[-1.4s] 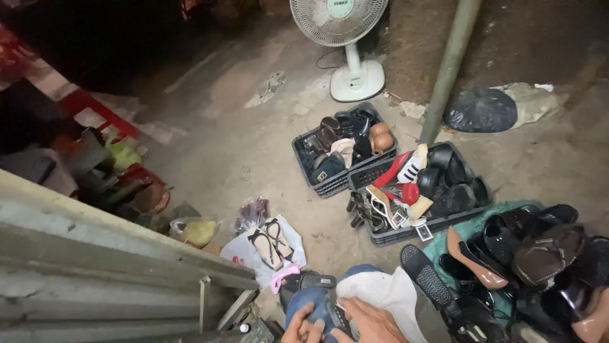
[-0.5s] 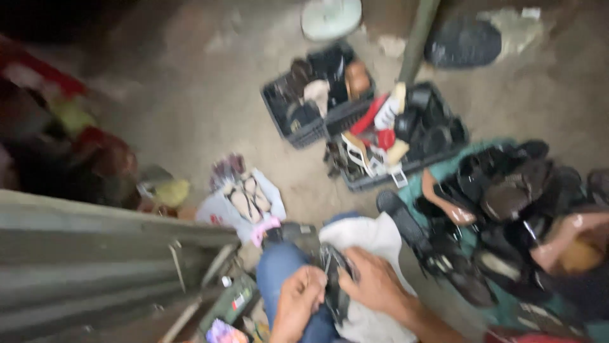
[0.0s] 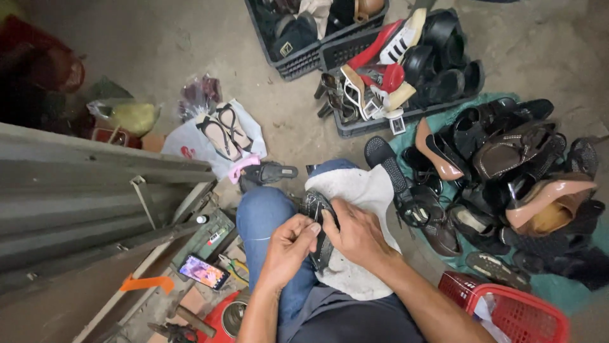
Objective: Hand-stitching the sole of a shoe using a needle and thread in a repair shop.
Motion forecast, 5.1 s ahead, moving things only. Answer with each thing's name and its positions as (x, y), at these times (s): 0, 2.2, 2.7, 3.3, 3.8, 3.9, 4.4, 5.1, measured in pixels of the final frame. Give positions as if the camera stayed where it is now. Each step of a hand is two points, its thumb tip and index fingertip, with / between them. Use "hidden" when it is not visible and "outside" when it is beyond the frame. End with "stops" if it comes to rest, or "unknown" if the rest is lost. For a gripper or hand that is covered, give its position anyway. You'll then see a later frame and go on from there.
stitching awl needle: (313, 225) hidden hidden hidden hidden hidden hidden (289, 221)
white thread: hidden (281, 226) hidden hidden hidden hidden hidden (304, 211)
left hand: (316, 225)/(311, 244) (258, 241)/(253, 229) (302, 224)/(306, 212) (298, 224)/(301, 212) (295, 233)/(299, 214) (295, 234)/(299, 213) (295, 232)/(301, 212) (286, 234)/(290, 221)
right hand: (326, 213)/(335, 218) (314, 221)/(322, 214) (332, 208)/(342, 220) (363, 200)/(366, 194) (319, 224)/(331, 232) (332, 222)/(326, 239) (303, 237)/(318, 231) (332, 216)/(342, 222)

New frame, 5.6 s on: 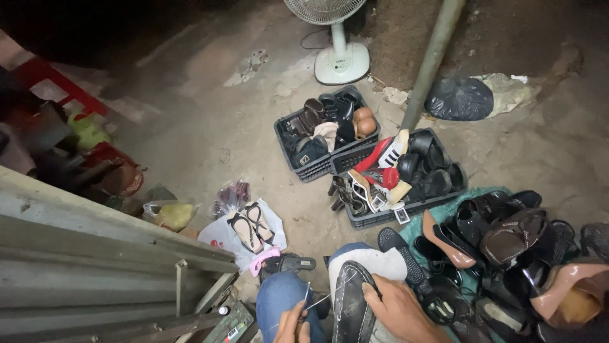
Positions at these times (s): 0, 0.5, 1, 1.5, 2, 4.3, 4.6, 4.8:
black shoe with white stitching: (353, 307) (352, 319) (356, 310) (356, 308) (355, 308) hidden (325, 304) (326, 307)
stitching awl needle: (306, 297) (347, 294) (352, 284) (352, 282) (352, 283) hidden hidden hidden
left hand: (307, 324)/(308, 302) (337, 320)/(342, 302) (345, 307)/(349, 290) stops

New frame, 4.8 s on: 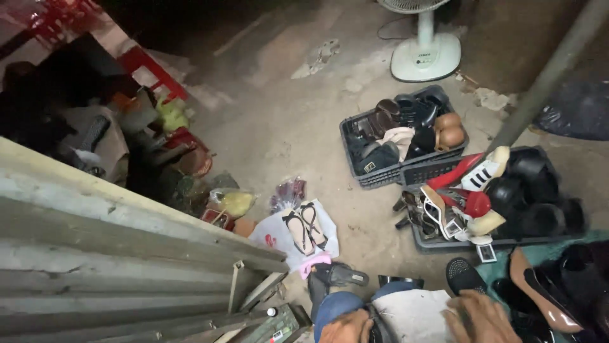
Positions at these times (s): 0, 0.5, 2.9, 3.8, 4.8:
black shoe with white stitching: (378, 330) (374, 332) outside outside outside
stitching awl needle: hidden hidden hidden (369, 340) outside
white thread: hidden hidden hidden (371, 326) outside
left hand: (386, 293)/(379, 296) (368, 322)/(363, 324) unknown
right hand: (442, 313)/(441, 305) (393, 335)/(393, 335) outside/(379, 313) outside/(401, 342) (449, 341)/(441, 332)

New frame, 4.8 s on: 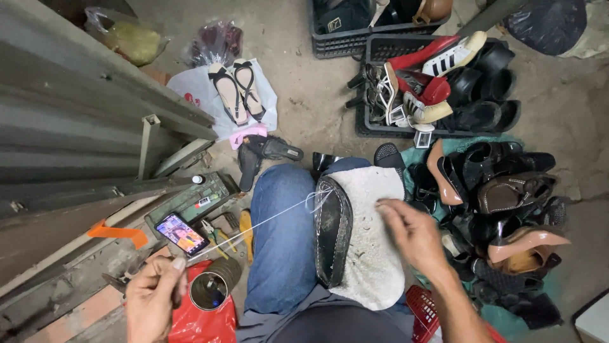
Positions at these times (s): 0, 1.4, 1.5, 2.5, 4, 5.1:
black shoe with white stitching: (332, 232) (339, 235) (339, 234) (344, 232) (321, 216) (326, 223)
stitching awl needle: (181, 261) hidden hidden (345, 211) hidden hidden
white thread: (262, 223) (269, 217) (270, 218) (278, 219) hidden hidden
left hand: (182, 263)/(183, 281) (325, 232)/(338, 209) (326, 232)/(339, 209) (334, 235)/(343, 215) (307, 213)/(322, 201) (316, 200)/(305, 211)
right hand: (389, 210)/(379, 203) (343, 235)/(354, 215) (343, 235)/(368, 233) (360, 212)/(365, 223) (315, 212)/(327, 206) (335, 204)/(338, 190)

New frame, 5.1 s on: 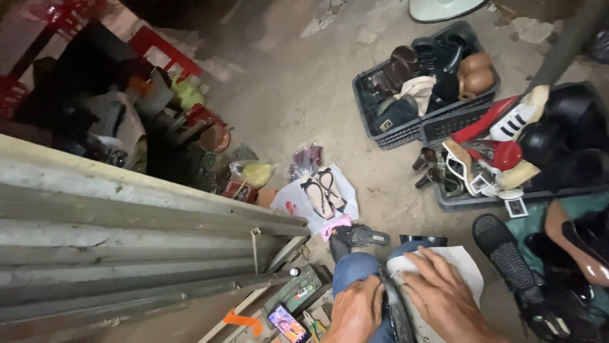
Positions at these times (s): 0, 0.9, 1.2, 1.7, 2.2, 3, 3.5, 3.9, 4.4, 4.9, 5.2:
black shoe with white stitching: (396, 310) (392, 304) (391, 303) (393, 306) (393, 302) (403, 322) (403, 321) (404, 317) (407, 317) (406, 316) (407, 326)
white thread: hidden (397, 249) (377, 251) (381, 271) (373, 292) (350, 288) (349, 321) (361, 328) (384, 331) (384, 325) (377, 314)
left hand: (382, 285)/(375, 297) (381, 289)/(373, 295) (367, 299)/(345, 313) (379, 293)/(380, 289) (376, 311)/(367, 315) (369, 305)/(370, 300) (384, 312)/(380, 324) (383, 296)/(365, 315) (393, 289)/(392, 294) (398, 286)/(393, 290) (376, 306)/(380, 303)
right hand: (404, 288)/(404, 274) (418, 291)/(397, 263) (411, 286)/(402, 270) (425, 339)/outside (385, 304)/(391, 273) (399, 302)/(402, 282) (398, 299)/(400, 278) (399, 298)/(404, 276) (404, 299)/(406, 278) (407, 300)/(409, 279) (408, 303)/(407, 280)

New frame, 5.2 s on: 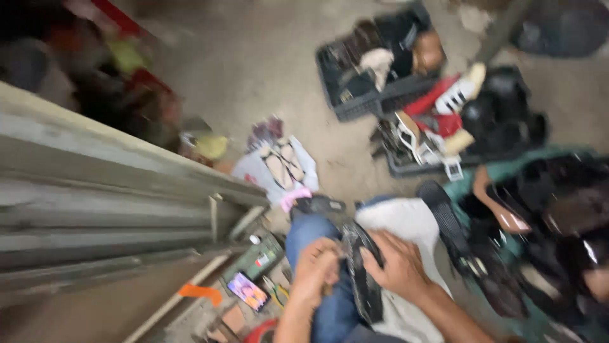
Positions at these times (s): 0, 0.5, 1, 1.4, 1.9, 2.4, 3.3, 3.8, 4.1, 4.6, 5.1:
black shoe with white stitching: (364, 273) (365, 270) (365, 272) (363, 271) (365, 271) (366, 272) (382, 270) (388, 277) (388, 277) (376, 284) (378, 283)
stitching awl needle: (327, 252) (311, 263) (199, 320) (267, 289) (347, 256) (352, 254) (343, 258) (368, 248) (370, 245) hidden hidden
white thread: (349, 242) (341, 214) (294, 231) (304, 222) (304, 222) (308, 225) (317, 231) (303, 250) (308, 246) (314, 244) hidden
left hand: (336, 258)/(340, 255) (324, 252)/(315, 243) (221, 306)/(218, 298) (277, 284)/(271, 269) (347, 266)/(355, 245) (349, 263)/(358, 244) (338, 275)/(340, 249) (367, 264)/(372, 246) (367, 262)/(372, 244) (340, 263)/(355, 248) (350, 264)/(361, 242)
right hand: (365, 252)/(365, 233) (368, 250)/(369, 230) (360, 252)/(367, 234) (427, 234)/(432, 228) (369, 238)/(372, 238) (359, 257)/(371, 244) (390, 243)/(409, 254) (393, 246)/(410, 260) (394, 247)/(406, 260) (365, 258)/(378, 256) (367, 258)/(375, 251)

